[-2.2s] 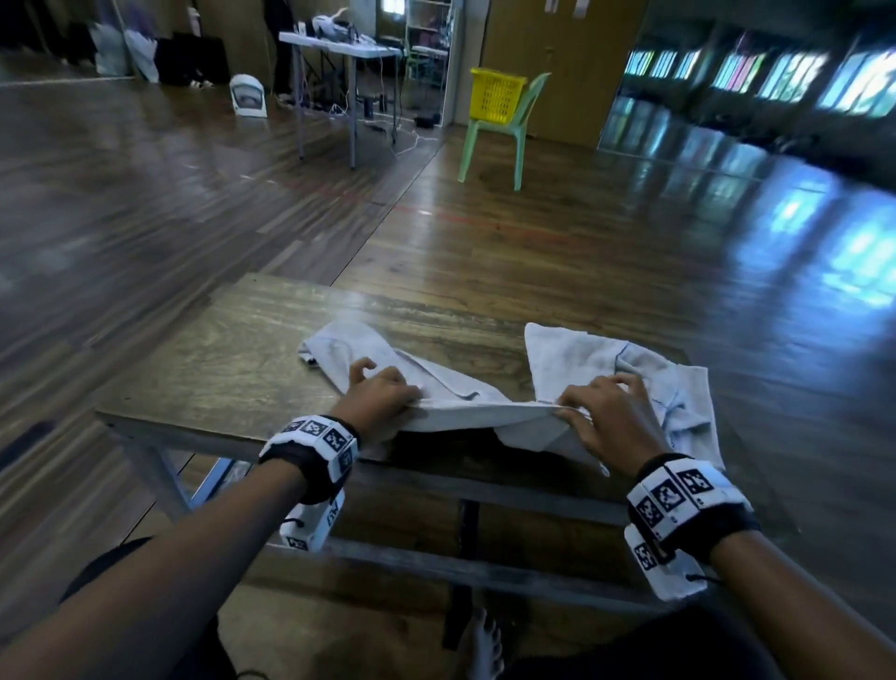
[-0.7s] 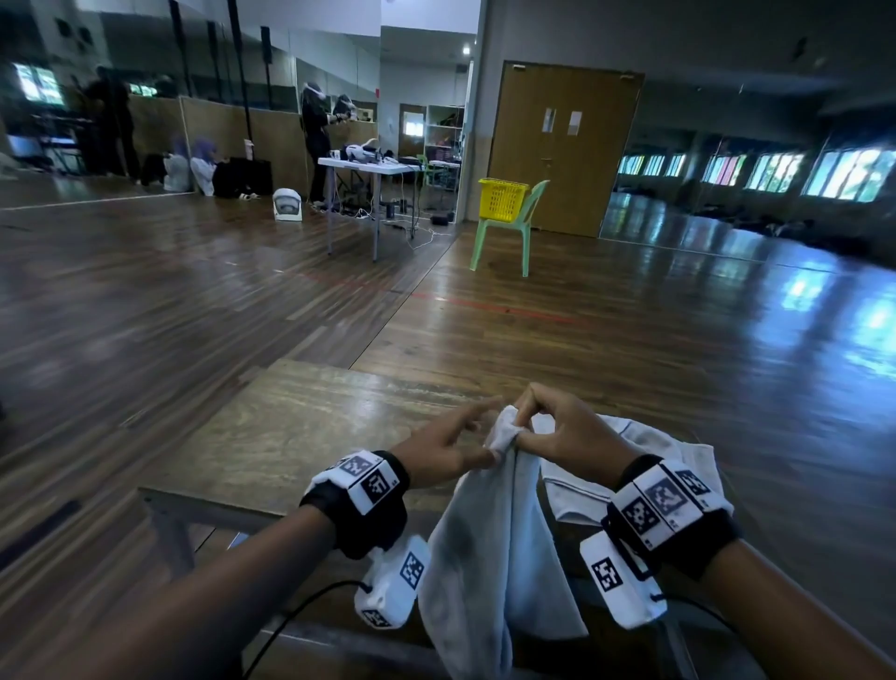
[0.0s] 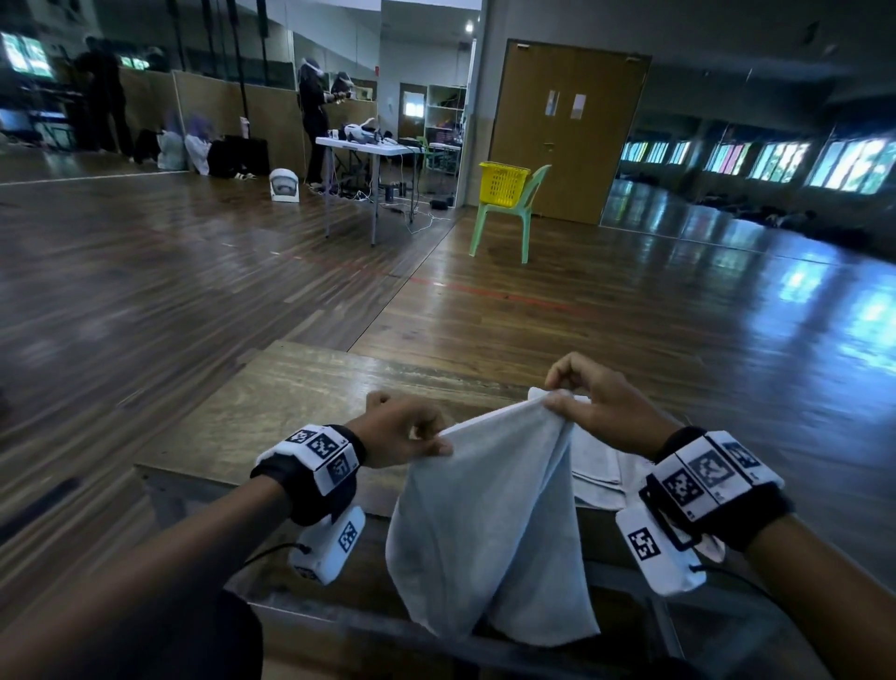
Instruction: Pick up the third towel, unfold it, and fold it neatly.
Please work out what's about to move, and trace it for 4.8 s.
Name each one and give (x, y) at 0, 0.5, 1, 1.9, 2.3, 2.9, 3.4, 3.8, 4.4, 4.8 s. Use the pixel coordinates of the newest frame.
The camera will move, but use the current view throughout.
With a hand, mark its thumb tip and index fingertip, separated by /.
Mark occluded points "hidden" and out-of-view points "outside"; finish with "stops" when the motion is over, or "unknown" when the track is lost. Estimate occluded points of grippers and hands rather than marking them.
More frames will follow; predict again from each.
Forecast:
white towel with checkered stripe: (490, 526) (474, 457) (465, 459) (511, 363) (548, 186) (476, 330) (460, 449) (455, 467) (449, 446) (449, 451)
left hand: (458, 449)/(428, 441) (449, 347)/(432, 350) (464, 361)/(458, 370) (335, 63)/(307, 65) outside (353, 124)/(354, 126) (372, 354)/(372, 360) (365, 484)/(365, 485) (358, 442)/(366, 442) (348, 484)/(360, 484)
right hand: (546, 399)/(548, 391) (503, 403)/(510, 374) (495, 323)/(496, 328) outside outside (639, 161)/(637, 158) (573, 371)/(565, 368) (543, 507)/(532, 508) (547, 468)/(540, 465) (550, 518)/(540, 514)

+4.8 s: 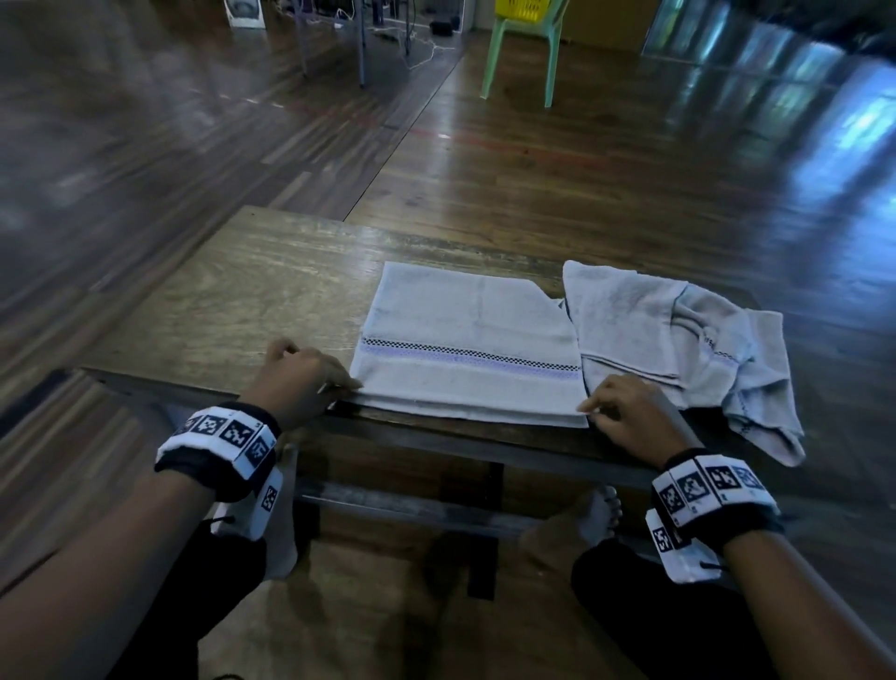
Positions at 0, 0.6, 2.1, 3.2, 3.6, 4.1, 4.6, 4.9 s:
white towel with checkered stripe: (470, 344) (469, 344) (477, 358) (472, 391) (468, 412) (469, 371) (459, 379) (458, 380)
left hand: (347, 386)/(361, 384) (354, 416)/(358, 388) (347, 386)/(346, 380) (342, 307)/(348, 301) (337, 421)/(340, 418) (355, 344)/(359, 341) (332, 408)/(337, 408) (333, 433)/(340, 404)
right hand: (593, 419)/(582, 415) (588, 419)/(577, 412) (619, 430)/(613, 411) (619, 337)/(616, 326) (584, 452)/(581, 444) (579, 372)/(575, 366) (582, 439)/(571, 425) (579, 443)/(569, 426)

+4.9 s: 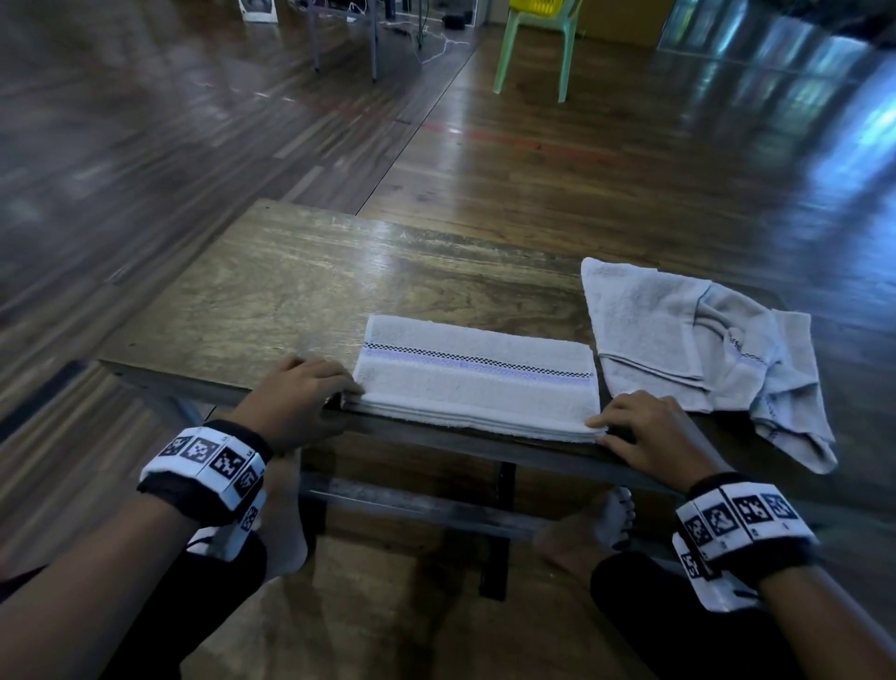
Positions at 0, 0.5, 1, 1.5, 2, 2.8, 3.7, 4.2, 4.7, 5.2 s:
white towel with checkered stripe: (476, 379) (476, 388) (474, 458) (480, 411) (485, 415) (486, 406) (448, 366) (484, 376) (522, 394) (483, 389)
left hand: (348, 431)/(356, 401) (339, 409)/(348, 394) (333, 361)/(333, 367) (365, 331)/(364, 336) (480, 405)/(481, 391) (451, 401)/(442, 364) (513, 498)/(515, 448) (555, 457)/(553, 440) (486, 367)/(469, 367) (422, 354)/(413, 361)
right hand: (600, 446)/(590, 428) (594, 467)/(592, 451) (632, 400)/(618, 399) (596, 366)/(588, 372) (523, 391)/(514, 364) (564, 400)/(573, 368) (563, 379)/(563, 381) (600, 364)/(598, 363) (562, 323)/(555, 318) (490, 318)/(491, 324)

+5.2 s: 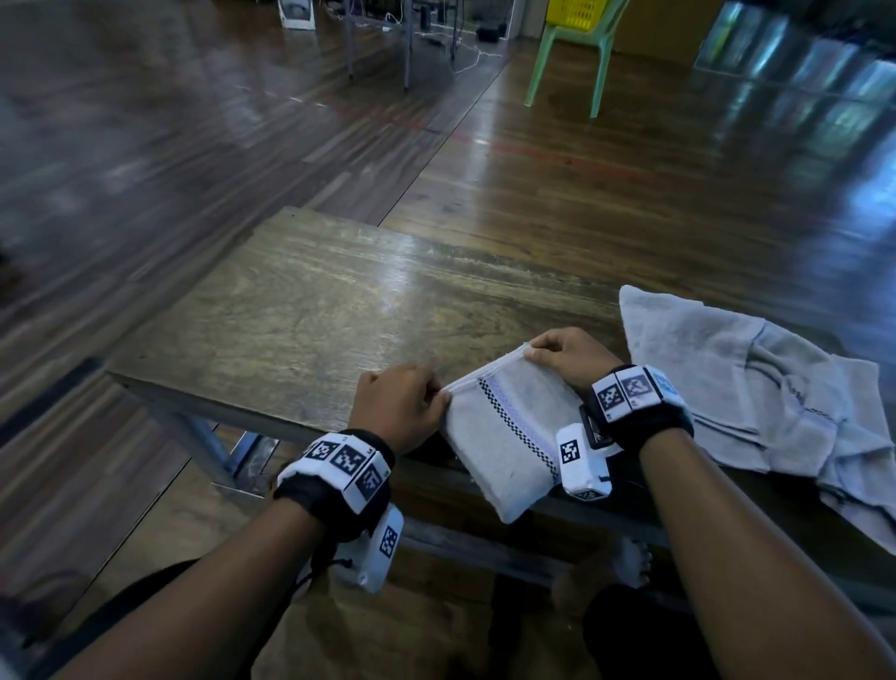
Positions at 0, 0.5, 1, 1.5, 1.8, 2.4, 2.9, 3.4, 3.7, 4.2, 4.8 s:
white towel with checkered stripe: (511, 428) (507, 437) (512, 454) (512, 451) (512, 446) (516, 447) (507, 444) (508, 447) (515, 446) (544, 504) (671, 552)
left hand: (447, 387)/(437, 392) (441, 384)/(435, 385) (469, 382)/(477, 376) (471, 388)/(473, 386) (462, 378)/(469, 377) (499, 403)/(495, 390) (461, 409)/(444, 372) (457, 428)/(433, 448) (466, 419)/(443, 438) (486, 460)/(490, 451) (406, 347)/(421, 353)
right hand: (522, 349)/(522, 354) (527, 365)/(518, 359) (562, 411)/(556, 383) (557, 397)/(556, 395) (555, 386)/(558, 387) (540, 413)/(539, 384) (555, 418)/(563, 386) (555, 427)/(559, 449) (565, 423)/(563, 439) (621, 483)/(607, 477) (786, 367)/(729, 343)

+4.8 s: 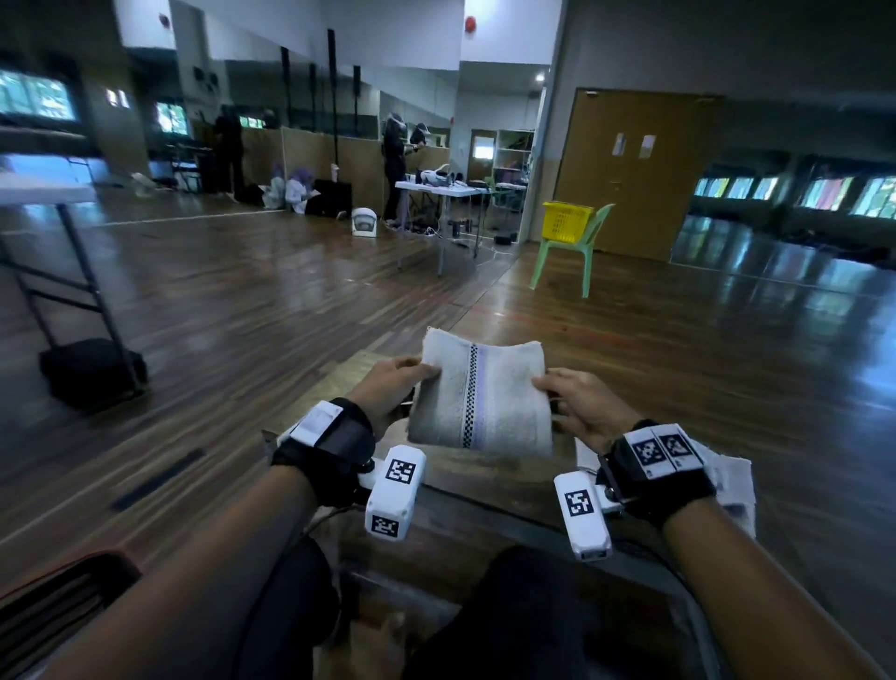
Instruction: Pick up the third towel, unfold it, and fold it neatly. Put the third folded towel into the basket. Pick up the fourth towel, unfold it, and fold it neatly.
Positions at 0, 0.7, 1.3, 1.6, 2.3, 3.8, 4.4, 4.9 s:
white towel with checkered stripe: (482, 394) (140, 420) (11, 628) outside outside (42, 628) hidden hidden
left hand: (438, 368)/(441, 370) (68, 414)/(78, 411) outside outside outside (39, 538)/(21, 562) (308, 385)/(296, 386) (517, 422)/(504, 415)
right hand: (532, 381)/(524, 379) (208, 383)/(200, 385) (75, 573)/(64, 573) (99, 639)/(102, 650) (93, 632)/(94, 642) (115, 520)/(136, 515) (358, 388)/(370, 390) (571, 444)/(577, 457)

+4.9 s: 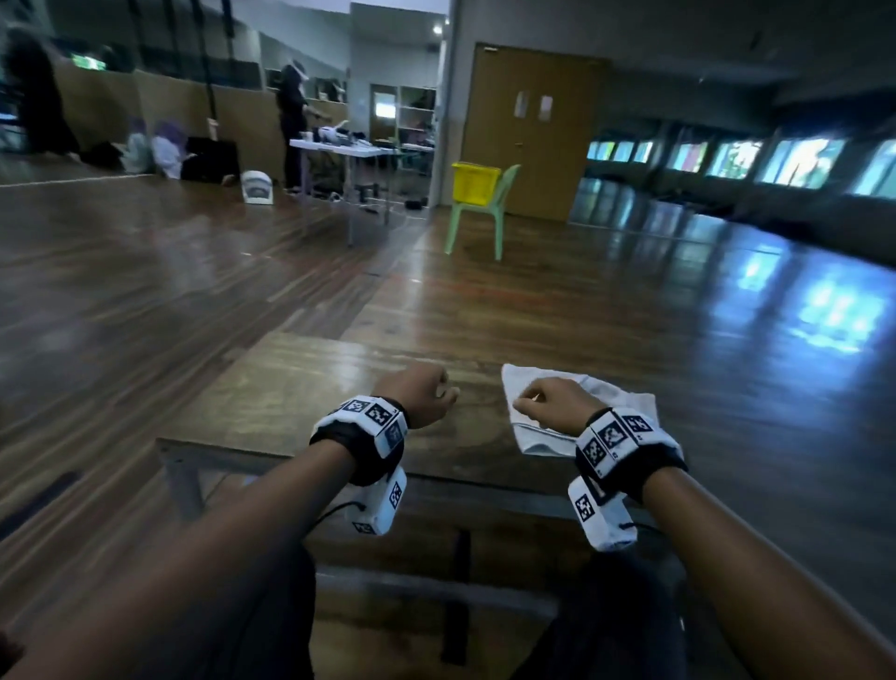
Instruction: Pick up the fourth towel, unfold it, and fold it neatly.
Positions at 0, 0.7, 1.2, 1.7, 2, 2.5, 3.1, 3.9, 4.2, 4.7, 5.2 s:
crumpled white towel with stripe: (595, 395) (595, 395) (574, 393) (569, 389) (578, 369) (543, 358) (507, 396) (532, 438) (528, 426) (498, 402) (518, 436)
left hand: (458, 388)/(442, 383) (524, 436)/(512, 443) (528, 422)/(529, 422) (533, 383)/(533, 385) (537, 312)/(540, 315) (542, 261)/(548, 263) (471, 320)/(476, 321) (550, 361)/(531, 356) (530, 334)/(514, 331) (493, 309)/(492, 283) (534, 360)/(517, 366)
right hand: (513, 403)/(519, 415) (566, 453)/(573, 454) (574, 433)/(569, 425) (584, 405)/(580, 407) (604, 338)/(602, 334) (572, 342)/(581, 339) (550, 395)/(555, 401) (550, 417)/(557, 416) (554, 434)/(557, 434) (580, 391)/(584, 389) (549, 402)/(563, 401)

